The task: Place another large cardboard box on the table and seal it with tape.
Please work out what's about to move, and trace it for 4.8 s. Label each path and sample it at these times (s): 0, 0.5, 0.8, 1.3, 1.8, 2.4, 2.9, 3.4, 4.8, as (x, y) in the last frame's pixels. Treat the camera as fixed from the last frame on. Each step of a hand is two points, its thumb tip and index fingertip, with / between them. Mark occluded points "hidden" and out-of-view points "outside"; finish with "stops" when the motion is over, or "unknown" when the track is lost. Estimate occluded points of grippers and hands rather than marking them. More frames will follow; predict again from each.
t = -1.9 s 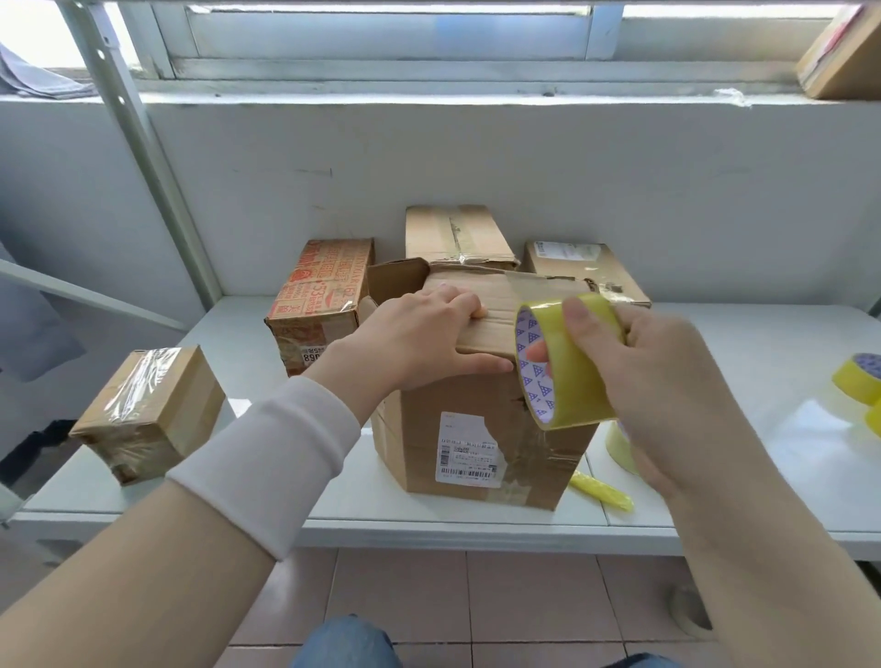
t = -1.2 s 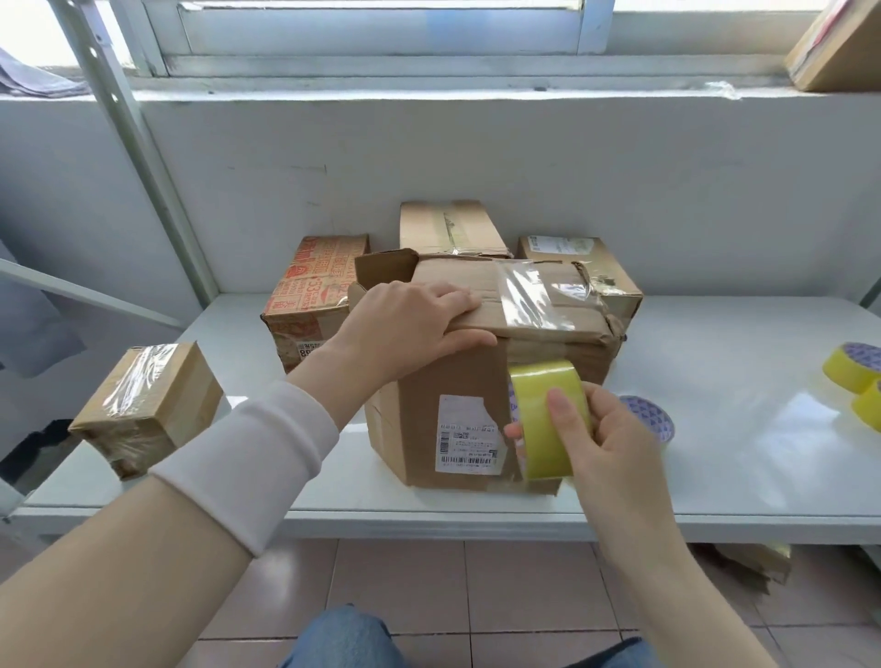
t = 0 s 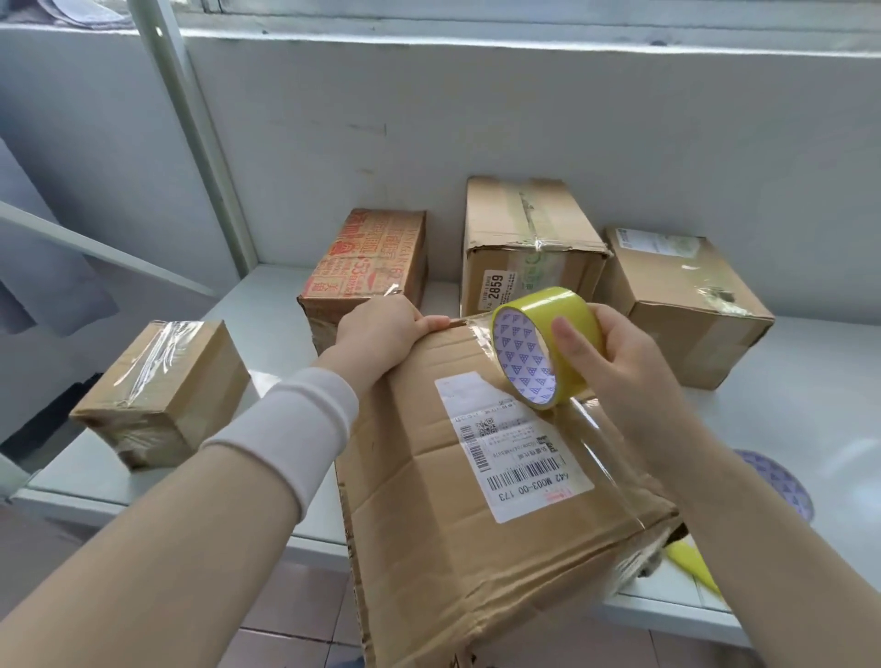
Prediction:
large cardboard box with white shipping label: (496, 489) (496, 480) (478, 478) (488, 471) (500, 474) (491, 475) (494, 467) (508, 473) (525, 474)
yellow packing tape roll: (546, 347) (617, 412) (681, 472) (751, 660) (711, 661) (676, 652) (674, 656) outside outside
yellow utility knife: (692, 565) (692, 565) (692, 565) (692, 565) (692, 565) (692, 565) (692, 565) (692, 565) (699, 528)
left hand: (447, 313)/(413, 345) (452, 311)/(421, 340) (451, 311)/(419, 343) (462, 314)/(429, 346) (487, 287)/(480, 280) (568, 345)/(557, 296) (595, 391)/(584, 335) (633, 514)/(623, 450) (613, 604)/(626, 609)
right hand: (559, 323)/(545, 326) (615, 377)/(597, 413) (723, 399)/(661, 422) (732, 555)/(711, 595) (707, 583)/(687, 612) (672, 569)/(646, 598) (668, 566)/(643, 588) outside/(650, 667) (697, 537)/(704, 528)

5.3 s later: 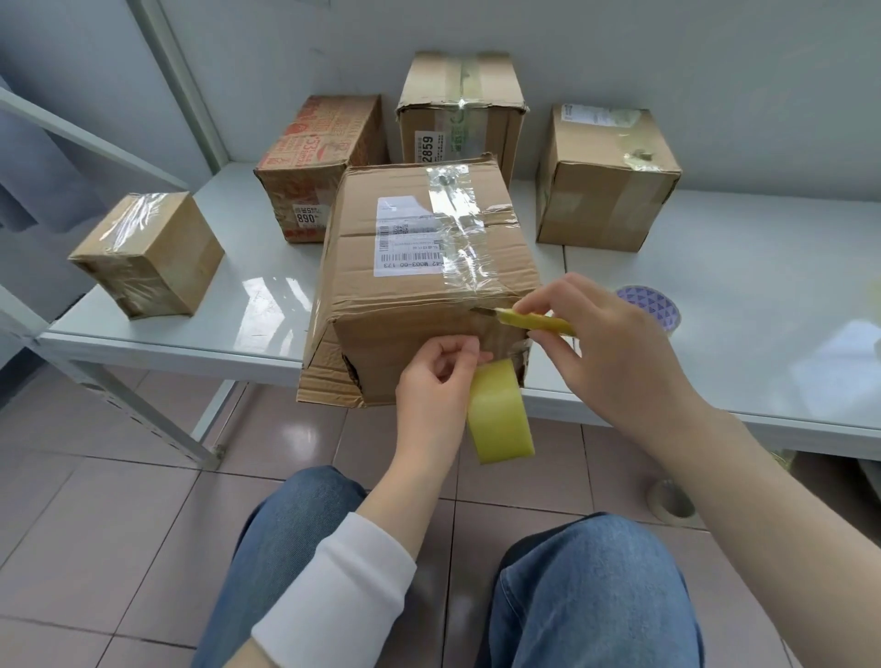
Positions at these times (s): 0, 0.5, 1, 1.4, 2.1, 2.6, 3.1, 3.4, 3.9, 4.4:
yellow packing tape roll: (500, 412) (499, 409) (498, 409) (494, 412) (561, 400) (611, 388) (618, 361) (596, 315) (572, 320) (562, 350)
yellow utility knife: (534, 321) (517, 326) (530, 325) (555, 288) (594, 270) (673, 280) (645, 269) (612, 274) (617, 325) hidden
left hand: (472, 339)/(479, 348) (467, 339)/(473, 363) (469, 340)/(473, 365) (469, 344)/(472, 367) (579, 318)/(577, 336) (637, 308)/(628, 326) (636, 324)/(608, 280) (609, 318)/(608, 295) (621, 337)/(615, 311) (340, 196)/(345, 195)
right hand: (533, 328)/(523, 311) (516, 320)/(513, 322) (532, 317)/(530, 324) (541, 292)/(539, 273) (581, 272)/(593, 256) (681, 249)/(657, 264) (641, 264)/(653, 257) (621, 271)/(622, 274) (636, 261)/(624, 265) (461, 211)/(474, 200)

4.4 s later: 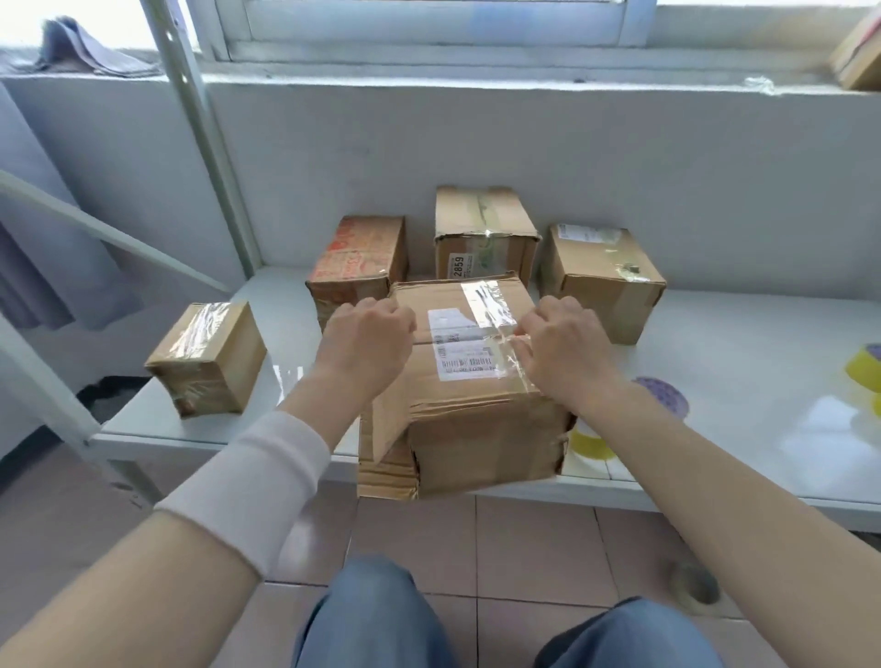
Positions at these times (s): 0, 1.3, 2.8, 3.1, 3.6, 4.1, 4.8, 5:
large cardboard box with white shipping label: (468, 386) (476, 374) (494, 367) stops
yellow packing tape roll: (592, 441) (592, 441) (592, 441) (592, 441) (592, 441) (592, 411) (661, 419) (676, 409)
yellow utility knife: hidden hidden hidden (624, 391) (633, 427) (620, 410) (678, 366) (691, 344)
left hand: (412, 317)/(411, 313) (454, 321)/(450, 311) (472, 281)/(459, 270) (490, 272)/(487, 252) (673, 374)/(655, 352) (621, 435)/(603, 419) (668, 386)/(651, 365) (670, 368)/(676, 363)
right hand: (510, 327)/(516, 316) (514, 344)/(522, 331) (513, 321)/(530, 293) (613, 392)/(618, 384) (633, 432)/(644, 426) (631, 431)/(633, 428) (669, 366)/(676, 364) (679, 344)/(684, 343)

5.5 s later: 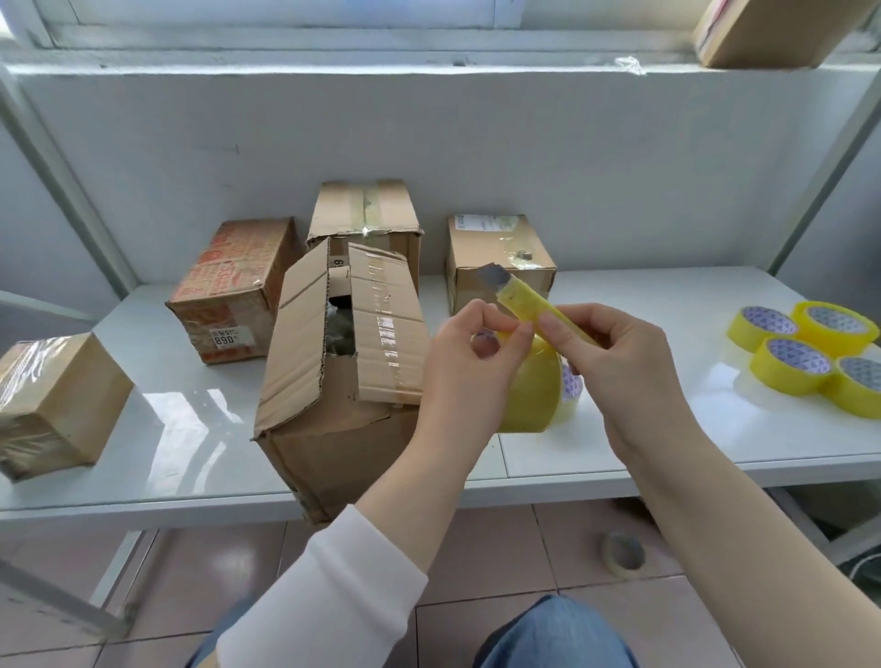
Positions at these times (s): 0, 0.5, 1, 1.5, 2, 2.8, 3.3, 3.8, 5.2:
yellow packing tape roll: (527, 383) (500, 340) (378, 272) (376, 284) (316, 262) (315, 268) (371, 314) (364, 304) (325, 282)
yellow utility knife: (537, 307) (582, 306) (497, 432) (504, 445) stops
left hand: (536, 318)/(524, 340) (504, 280)/(497, 297) (377, 194)/(367, 213) (365, 187)/(352, 209) (287, 105)/(276, 129) (266, 25)/(252, 39) (355, 222)/(348, 232) (348, 237)/(340, 245) (363, 257)/(358, 272)
right hand: (535, 311)/(534, 310) (579, 303)/(581, 316) (508, 419)/(519, 424) (368, 289)/(370, 299) (301, 247)/(314, 261) (315, 239)/(318, 269) (339, 235)/(346, 280) (308, 261)/(324, 278) (310, 278)/(323, 280)

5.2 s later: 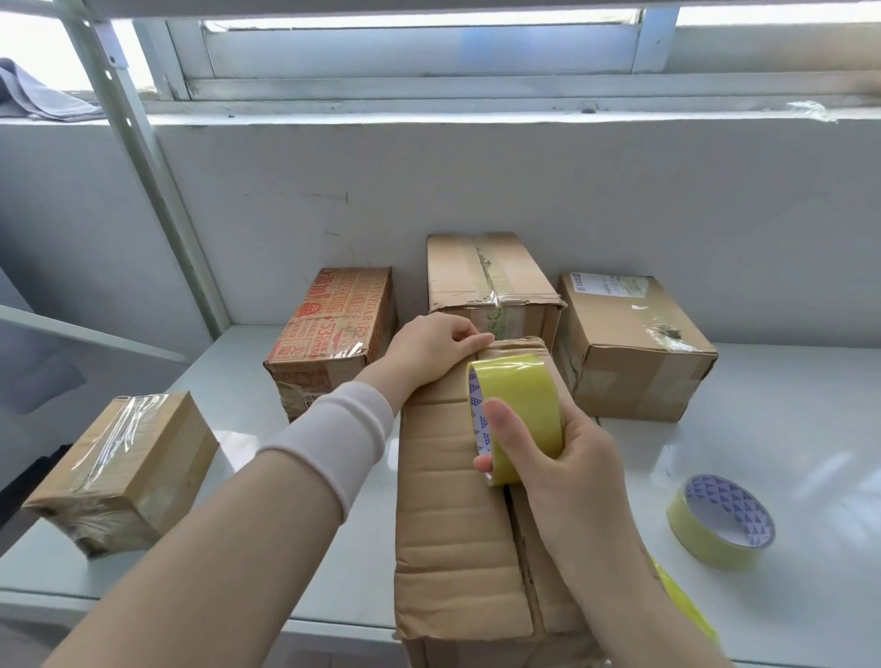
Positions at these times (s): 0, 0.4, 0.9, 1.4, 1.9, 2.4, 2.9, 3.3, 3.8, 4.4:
large cardboard box with white shipping label: (489, 510) (499, 527) (491, 513) (517, 508) (523, 544) (526, 581) outside (564, 596) (564, 599) (550, 606)
yellow packing tape roll: (515, 419) (525, 461) (585, 619) outside outside outside (706, 454) (557, 357) (585, 436) outside
left hand: (490, 333)/(479, 348) (494, 334)/(483, 342) (496, 331)/(481, 336) (492, 335)/(486, 334) (526, 498)/(547, 429) (491, 638)/(500, 530) (482, 324)/(474, 353) (463, 355)/(473, 353) (461, 354)/(468, 352) (457, 353)/(462, 350)
right hand: (494, 411)/(491, 397) (513, 469)/(504, 440) (613, 632)/(557, 583) outside outside outside (762, 349)/(638, 387) (562, 318)/(528, 363) (589, 400)/(564, 424) outside/(745, 627)

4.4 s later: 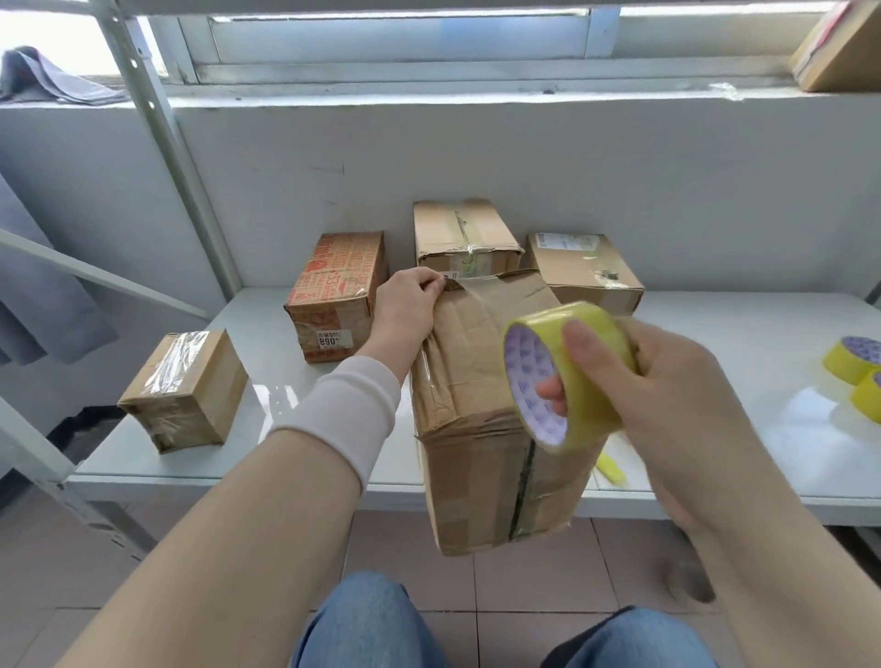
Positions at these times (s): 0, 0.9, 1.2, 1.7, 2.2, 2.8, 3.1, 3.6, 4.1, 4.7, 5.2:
large cardboard box with white shipping label: (496, 413) (498, 381) (522, 406) (485, 411) (487, 407) (488, 409) (481, 410) (488, 398) (482, 392) (504, 350) (472, 334)
yellow packing tape roll: (567, 376) (552, 425) (516, 262) (448, 271) (460, 296) (511, 346) (525, 366) (541, 480) (543, 480) (518, 244) (470, 214)
left hand: (437, 276)/(442, 276) (465, 363)/(467, 354) (435, 250)/(436, 260) (409, 285)/(399, 295) (409, 286)/(400, 290) (409, 285)/(401, 292) (410, 284)/(398, 293) (409, 282)/(399, 286) (469, 428)/(477, 391) (431, 227)/(443, 237) (419, 215)/(421, 229)
right hand: (582, 321)/(551, 332) (568, 379)/(536, 390) (522, 202)/(504, 232) (445, 265)/(445, 266) (454, 288)/(453, 301) (523, 323)/(506, 324) (541, 341)/(520, 347) (529, 436)/(535, 462) (534, 466)/(526, 462) (525, 176)/(499, 213) (463, 196)/(459, 210)

